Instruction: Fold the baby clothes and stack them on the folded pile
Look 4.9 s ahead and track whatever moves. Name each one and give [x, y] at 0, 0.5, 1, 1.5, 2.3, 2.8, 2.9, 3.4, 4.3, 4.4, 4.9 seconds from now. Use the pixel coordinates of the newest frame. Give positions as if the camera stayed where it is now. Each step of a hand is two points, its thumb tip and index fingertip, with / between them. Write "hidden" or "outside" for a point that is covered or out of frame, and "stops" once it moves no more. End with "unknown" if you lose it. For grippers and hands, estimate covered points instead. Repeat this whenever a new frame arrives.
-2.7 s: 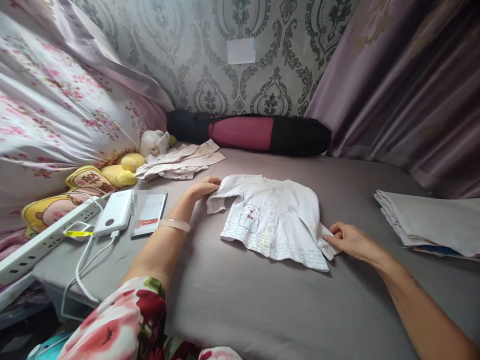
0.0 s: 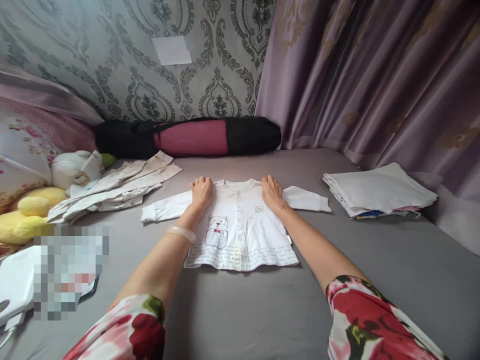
left hand: [209, 187]/[212, 185] [186, 210]/[181, 213] [197, 252]/[186, 261] [188, 249]/[181, 251] [233, 226]/[233, 210] [236, 260]/[236, 253] [236, 263]/[235, 266] [242, 231]/[246, 221] [242, 205]/[237, 196] [241, 206]/[235, 196] [240, 205]/[226, 194]
right hand: [269, 185]/[262, 182] [284, 210]/[283, 215] [283, 248]/[296, 257] [289, 243]/[295, 247] [243, 221]/[244, 205] [243, 256]/[245, 230] [243, 262]/[243, 236] [254, 236]/[244, 230] [254, 180]/[251, 181] [254, 180]/[251, 181] [229, 179]/[227, 182]

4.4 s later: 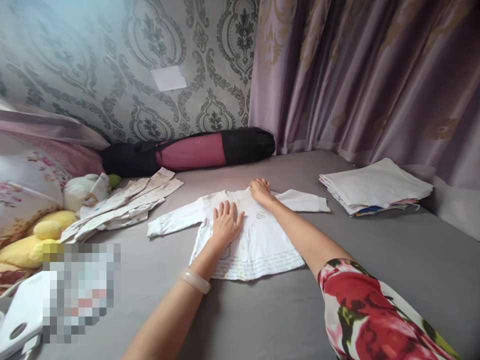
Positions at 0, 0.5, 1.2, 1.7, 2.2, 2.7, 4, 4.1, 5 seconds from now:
left hand: [242, 213]/[235, 204] [241, 212]/[227, 203] [240, 213]/[226, 202] [239, 214]/[234, 202] [244, 214]/[246, 212] [255, 195]/[261, 191] [263, 192]/[265, 190] [264, 195]/[266, 194] [274, 211]/[271, 192]
right hand: [253, 187]/[250, 188] [229, 188]/[227, 191] [227, 190]/[224, 190] [278, 189]/[272, 185] [311, 195]/[305, 192] [316, 200]/[318, 196] [315, 175]/[317, 175] [314, 174]/[316, 175] [274, 171]/[276, 169]

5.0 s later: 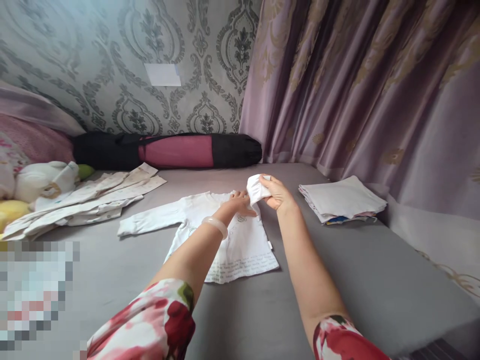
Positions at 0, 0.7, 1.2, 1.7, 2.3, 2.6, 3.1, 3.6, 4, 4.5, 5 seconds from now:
left hand: [256, 216]/[254, 197] [213, 203]/[216, 195] [205, 213]/[210, 199] [207, 210]/[214, 208] [211, 210]/[213, 209] [211, 210]/[213, 209] [211, 210]/[214, 204] [213, 211]/[214, 206] [203, 211]/[207, 200] [203, 212]/[208, 202] [178, 207]/[181, 199]
right hand: [258, 177]/[260, 175] [239, 186]/[240, 185] [220, 190]/[221, 195] [214, 209]/[207, 205] [231, 205]/[241, 197] [240, 205]/[249, 196] [225, 203]/[229, 193] [221, 202]/[226, 194] [207, 207]/[208, 197] stops

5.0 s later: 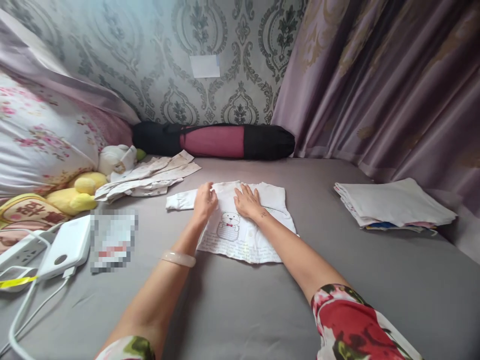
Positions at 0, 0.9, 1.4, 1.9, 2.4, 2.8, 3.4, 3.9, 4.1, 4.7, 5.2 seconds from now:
right hand: [235, 198]/[236, 189] [222, 195]/[222, 185] [220, 193]/[221, 186] [236, 184]/[231, 181] [267, 184]/[255, 187] [257, 191]/[257, 188] [266, 194]/[264, 195] [254, 194]/[251, 187] [249, 199]/[248, 190] [252, 197]/[255, 188] [256, 195]/[260, 187]

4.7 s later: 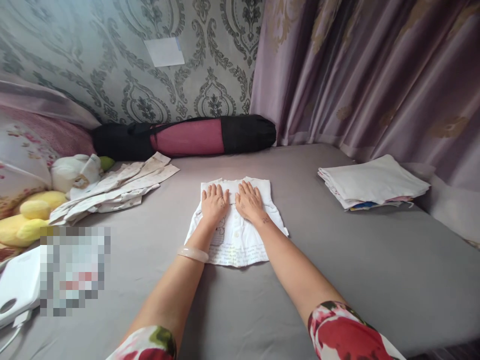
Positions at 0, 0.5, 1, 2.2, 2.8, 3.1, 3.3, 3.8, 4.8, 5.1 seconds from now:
white baby shirt with bear print: [236, 221] [236, 221] [236, 220] [237, 218] [236, 220] [236, 221] [236, 220] [235, 214] [236, 197] [237, 194]
left hand: [227, 192]/[219, 185] [224, 191]/[217, 184] [222, 191]/[216, 186] [202, 213]/[195, 217] [195, 246]/[189, 234] [194, 255]/[195, 234] [193, 246]/[194, 242] [195, 227]/[195, 214] [195, 189]/[196, 186] [197, 185]/[198, 182]
right hand: [237, 194]/[239, 184] [240, 192]/[244, 181] [242, 190]/[247, 184] [275, 209]/[276, 205] [282, 240]/[278, 230] [286, 255]/[281, 249] [288, 253]/[280, 244] [279, 215]/[277, 213] [277, 181]/[276, 179] [273, 178]/[273, 175]

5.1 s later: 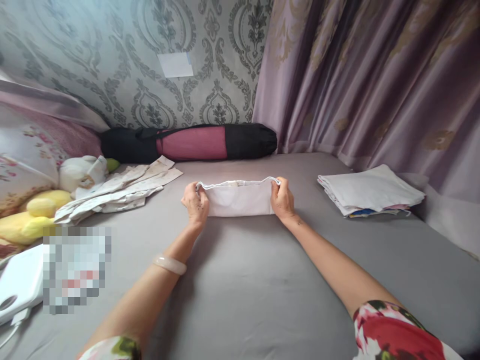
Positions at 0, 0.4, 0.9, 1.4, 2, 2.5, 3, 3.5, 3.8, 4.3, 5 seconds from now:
left hand: [200, 188]/[202, 185] [205, 192]/[206, 191] [203, 191]/[202, 192] [226, 194]/[225, 191] [236, 198]/[234, 190] [232, 197]/[225, 188] [217, 196]/[209, 189] [213, 197]/[204, 191] [214, 197]/[204, 191] [223, 198]/[213, 190] [231, 199]/[225, 190]
right hand: [274, 183]/[274, 181] [268, 186]/[270, 185] [271, 187]/[273, 185] [253, 192]/[252, 188] [239, 199]/[237, 189] [243, 196]/[249, 186] [254, 195]/[261, 188] [260, 196]/[271, 188] [260, 196]/[270, 188] [253, 196]/[261, 188] [246, 196]/[251, 187]

